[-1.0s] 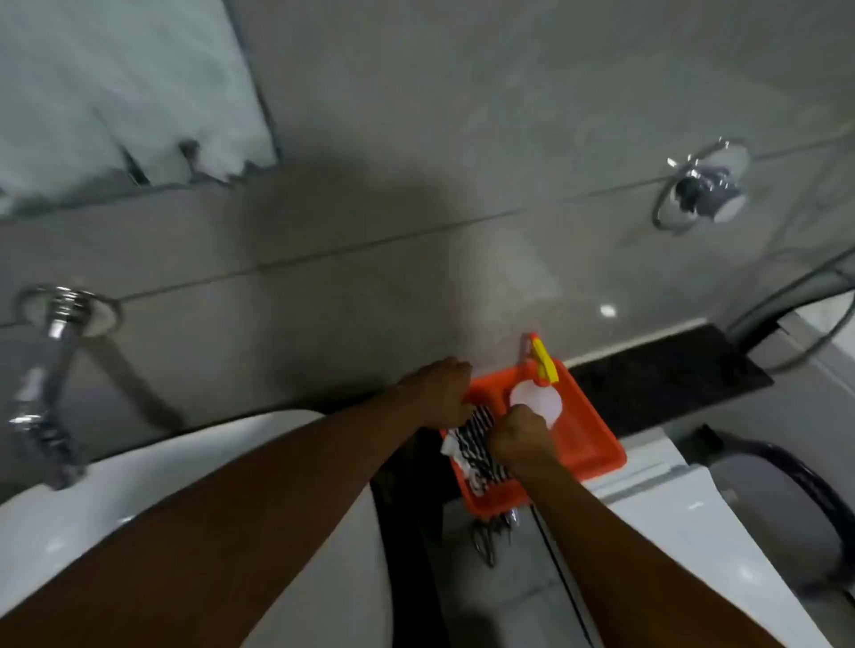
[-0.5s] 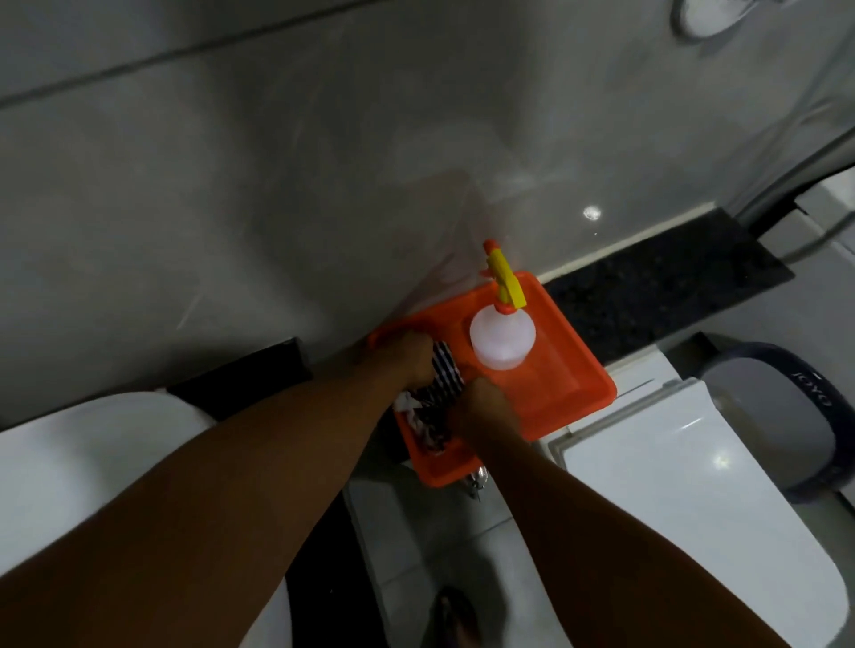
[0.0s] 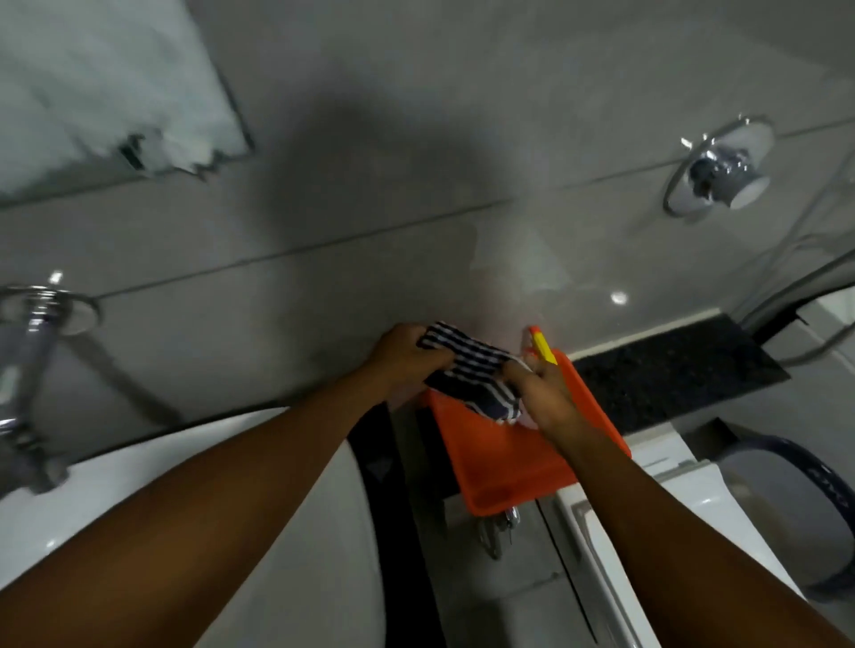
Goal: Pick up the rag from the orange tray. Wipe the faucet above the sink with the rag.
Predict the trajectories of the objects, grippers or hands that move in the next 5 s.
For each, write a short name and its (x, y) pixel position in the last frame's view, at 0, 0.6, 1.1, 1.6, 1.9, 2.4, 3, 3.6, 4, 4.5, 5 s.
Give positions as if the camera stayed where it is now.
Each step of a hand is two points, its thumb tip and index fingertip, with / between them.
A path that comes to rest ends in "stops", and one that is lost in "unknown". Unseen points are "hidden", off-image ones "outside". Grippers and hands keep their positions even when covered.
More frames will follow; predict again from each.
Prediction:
black and white checked rag: (472, 371) (5, 374) (52, 323) (63, 307) (72, 341) (37, 453) (83, 372) (40, 474) (69, 361) (64, 380) (103, 520)
left hand: (444, 363)/(450, 356) outside (3, 310)/(11, 322) (58, 329)/(65, 332) (70, 318)/(85, 328) (8, 428)/(50, 415) (57, 339)/(71, 343) (6, 455)/(81, 437) (17, 320)/(72, 357) (61, 353)/(65, 384) (102, 494)/(129, 488)
right hand: (499, 372)/(502, 376) (47, 348)/(44, 323) (48, 286)/(74, 278) (203, 300)/(154, 234) (212, 300)/(163, 238) (207, 307)/(152, 239) (204, 305)/(159, 234) (196, 313)/(155, 239) (207, 316)/(166, 242) (202, 321)/(167, 241) (61, 423)/(119, 377)

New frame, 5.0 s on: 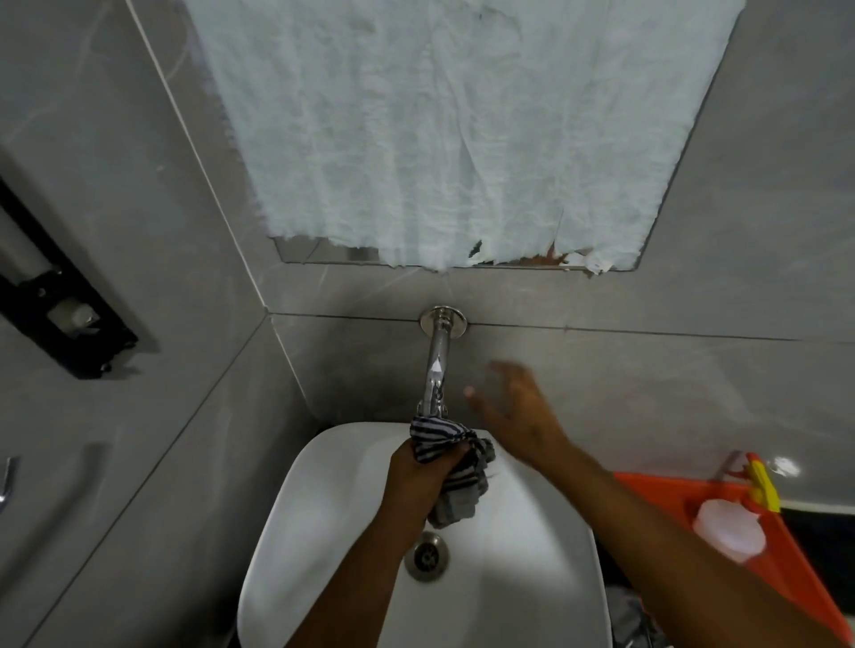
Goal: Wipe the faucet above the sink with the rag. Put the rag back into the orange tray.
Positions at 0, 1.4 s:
black and white checked rag: (454, 465) (672, 550)
left hand: (467, 447)/(465, 451) (685, 554)/(678, 527)
right hand: (466, 395)/(477, 378) (671, 565)/(667, 566)

